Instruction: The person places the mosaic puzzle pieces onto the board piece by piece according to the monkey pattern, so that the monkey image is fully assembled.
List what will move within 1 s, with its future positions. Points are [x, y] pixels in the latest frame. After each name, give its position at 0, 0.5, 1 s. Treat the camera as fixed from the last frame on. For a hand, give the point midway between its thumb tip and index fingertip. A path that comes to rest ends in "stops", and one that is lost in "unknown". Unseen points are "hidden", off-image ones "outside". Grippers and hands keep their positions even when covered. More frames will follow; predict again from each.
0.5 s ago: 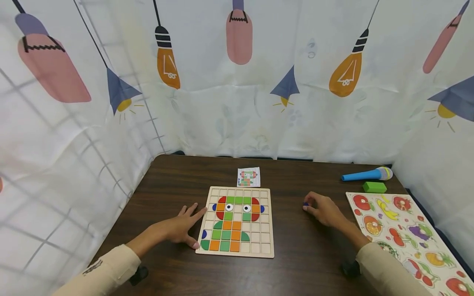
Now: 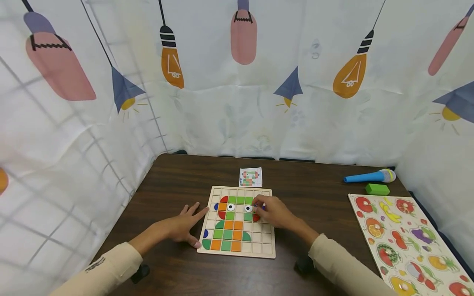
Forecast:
small blue semicircle mosaic piece: [264, 206] [219, 222] [210, 224]
right hand: [246, 211] [209, 224] [202, 224]

